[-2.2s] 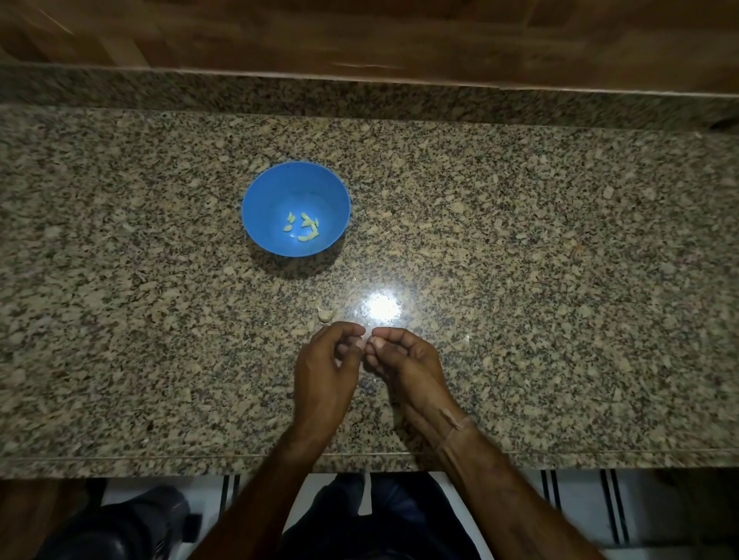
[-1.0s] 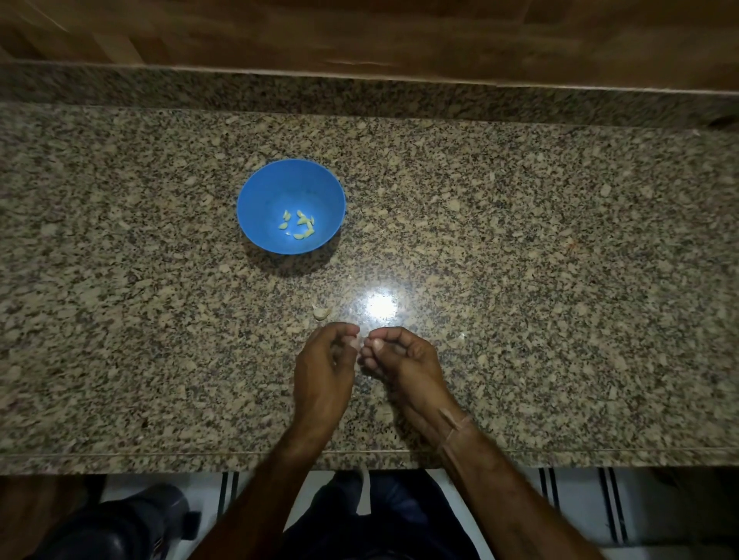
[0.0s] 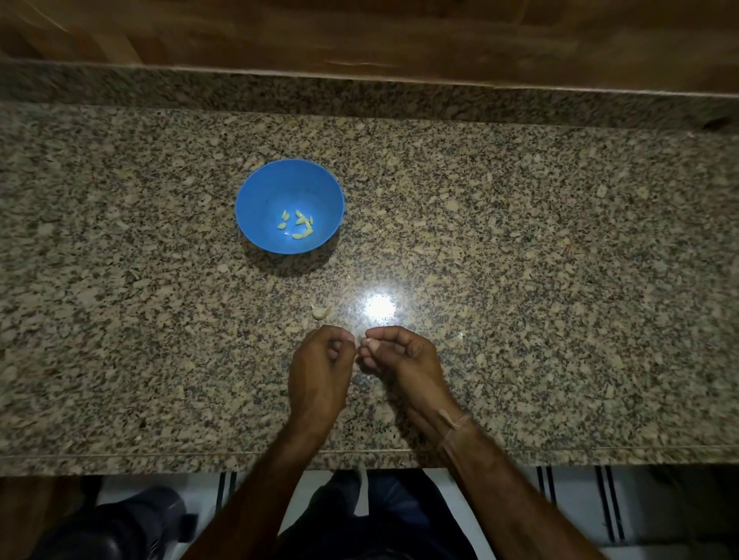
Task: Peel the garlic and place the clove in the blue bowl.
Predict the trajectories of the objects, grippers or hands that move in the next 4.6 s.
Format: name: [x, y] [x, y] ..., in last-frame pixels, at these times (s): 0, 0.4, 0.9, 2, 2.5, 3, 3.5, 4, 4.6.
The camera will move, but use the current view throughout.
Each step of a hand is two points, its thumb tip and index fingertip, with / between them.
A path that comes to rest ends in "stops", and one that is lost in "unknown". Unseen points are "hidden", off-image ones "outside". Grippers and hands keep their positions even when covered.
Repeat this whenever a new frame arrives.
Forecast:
thin garlic skin scrap: [361, 342] hidden hidden hidden hidden hidden hidden hidden [313, 371]
left hand: [346, 339]/[351, 339] [349, 334]/[349, 346] [333, 353]/[346, 340] [325, 380]/[322, 364] [328, 391]/[295, 357] [332, 386]/[293, 362] [329, 385]/[283, 370] [323, 404]/[272, 387] [303, 421]/[269, 400]
right hand: [369, 346]/[365, 338] [378, 332]/[372, 343] [373, 328]/[368, 354] [347, 349]/[342, 334] [343, 373]/[361, 324] [328, 317]/[323, 317] [384, 339]/[380, 300] [344, 395]/[320, 345] [337, 396]/[325, 329]

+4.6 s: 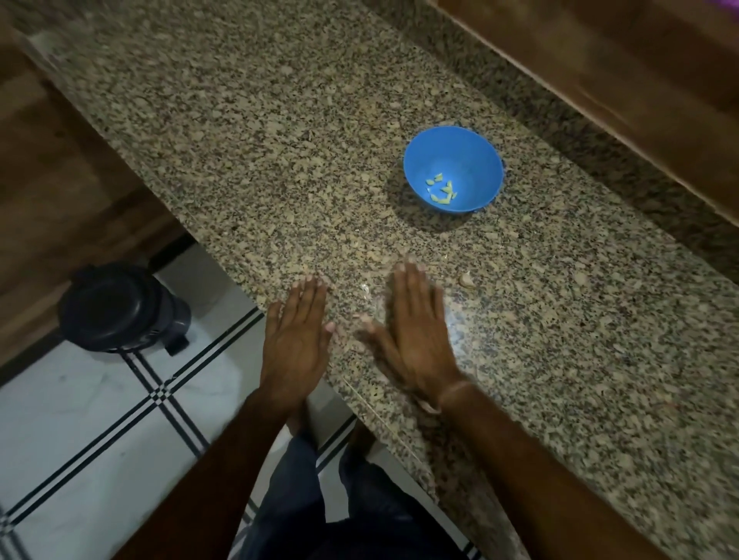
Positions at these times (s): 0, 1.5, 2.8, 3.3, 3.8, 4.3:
left hand: [327, 319]/[318, 286] [322, 286]/[329, 278] [314, 277]/[318, 296] [300, 280]/[304, 300] [303, 277]/[306, 297] [225, 276]/[217, 299]
right hand: [367, 323]/[400, 272] [372, 289]/[363, 287] [367, 319]/[381, 278] [368, 308]/[392, 269] [373, 298]/[366, 287] [278, 283]/[268, 295]

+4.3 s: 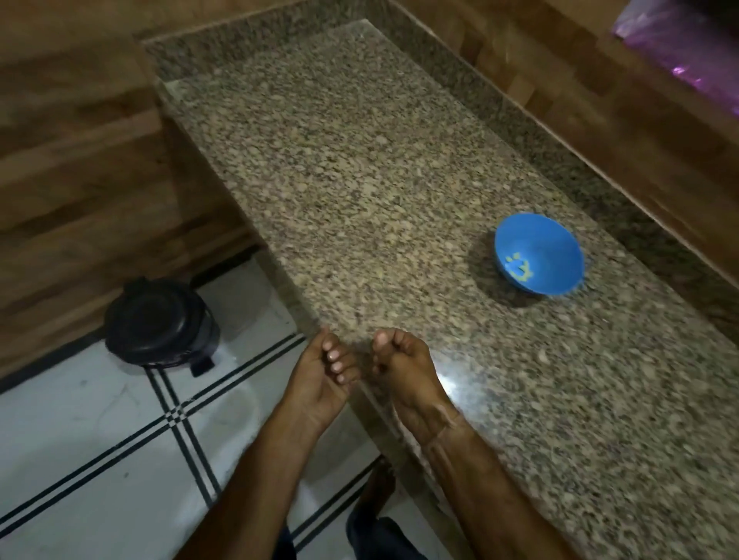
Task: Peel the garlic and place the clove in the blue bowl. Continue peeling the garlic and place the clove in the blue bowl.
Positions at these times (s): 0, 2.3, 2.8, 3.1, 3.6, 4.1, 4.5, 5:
left hand: [330, 326]/[328, 349] [102, 295]/[129, 299] [78, 287]/[84, 277] [190, 324]/[202, 295] [433, 378]/[440, 349] [453, 336]/[466, 318] [452, 321]/[460, 309] [502, 366]/[511, 349]
right hand: [378, 339]/[373, 352] [119, 291]/[129, 286] [104, 289]/[102, 281] [203, 331]/[198, 331] [467, 402]/[463, 389] [510, 381]/[518, 369] [520, 379]/[527, 363] [539, 394]/[548, 382]

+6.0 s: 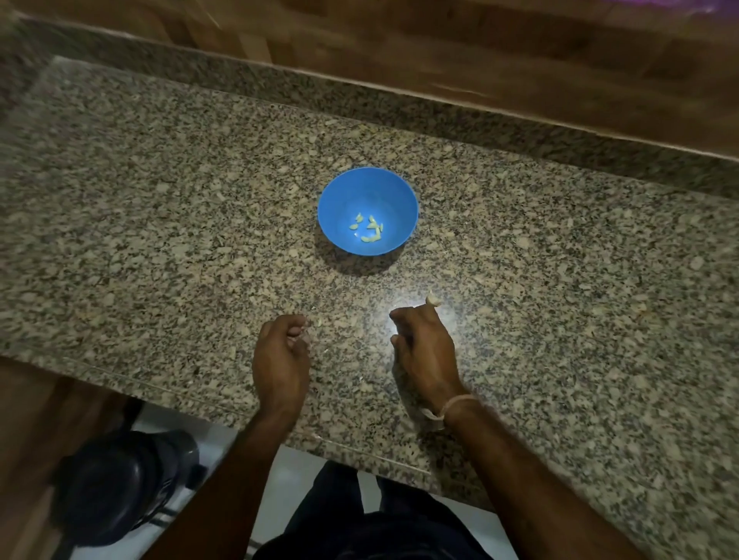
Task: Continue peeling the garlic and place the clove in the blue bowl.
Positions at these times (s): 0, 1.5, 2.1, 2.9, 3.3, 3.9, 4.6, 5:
garlic piece with skin: [433, 300] hidden [424, 330] [433, 336] [429, 339] [399, 341] [407, 339] [404, 317]
small garlic clove: hidden hidden hidden hidden hidden hidden [422, 339] [421, 365]
left hand: [299, 340]/[304, 322] [364, 295]/[369, 291] [418, 321]/[428, 326] [435, 341]/[438, 337] [429, 344]/[437, 328] [401, 345]/[404, 335] [410, 340]/[410, 335] [399, 333]/[405, 303]
right hand: [401, 335]/[394, 316] [432, 312]/[429, 301] [429, 336]/[427, 321] [437, 342]/[437, 339] [433, 349]/[429, 344] [404, 346]/[399, 343] [426, 340]/[420, 340] [424, 361]/[420, 368]

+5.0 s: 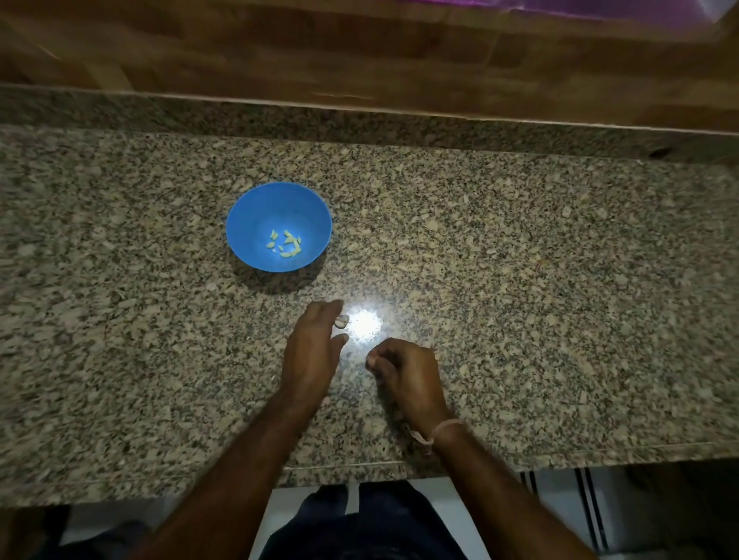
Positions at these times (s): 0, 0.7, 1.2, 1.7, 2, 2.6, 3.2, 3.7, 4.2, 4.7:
small garlic clove: [371, 361] [366, 359] [362, 358] [360, 358] [358, 360] [360, 359] [360, 353] [362, 349] stops
left hand: [342, 338]/[340, 307] [352, 373]/[345, 347] [356, 355]/[360, 356] [352, 351]/[356, 360] [350, 355]/[352, 369] [352, 354]/[352, 375] [353, 347]/[356, 368] [355, 343]/[355, 366] [353, 341]/[359, 363] [358, 348]/[360, 348]
right hand: [372, 357]/[370, 365] [372, 358]/[377, 369] [366, 358]/[362, 363] [363, 354]/[359, 371] [362, 353]/[363, 369] [366, 357]/[367, 375] [364, 347]/[364, 369] [369, 341]/[369, 364] stops

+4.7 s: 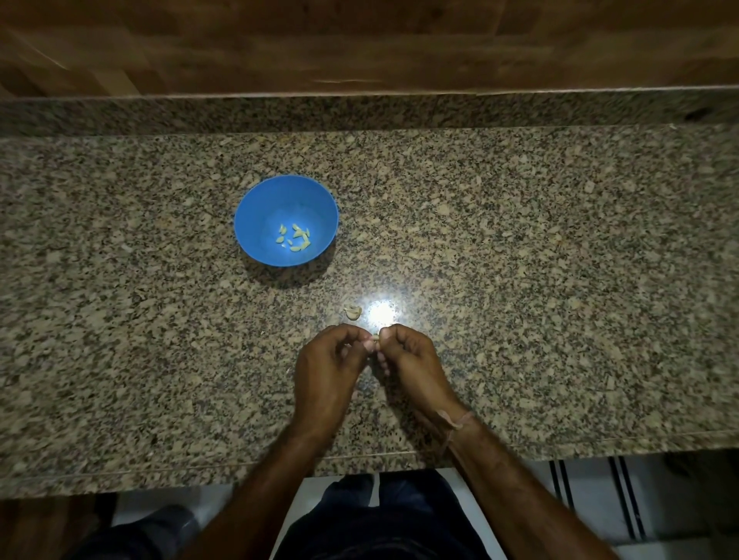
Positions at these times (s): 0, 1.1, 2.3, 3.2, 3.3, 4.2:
small garlic clove: [375, 339] [373, 341] [376, 354] [385, 354] [379, 356] outside
left hand: [369, 339]/[371, 340] [365, 341]/[367, 345] [346, 343]/[349, 349] [350, 351]/[353, 357] [347, 352]/[348, 359] outside
right hand: [378, 330]/[375, 352] [379, 339]/[379, 350] [383, 348]/[379, 356] [392, 354]/[389, 360] [387, 356]/[384, 363] outside

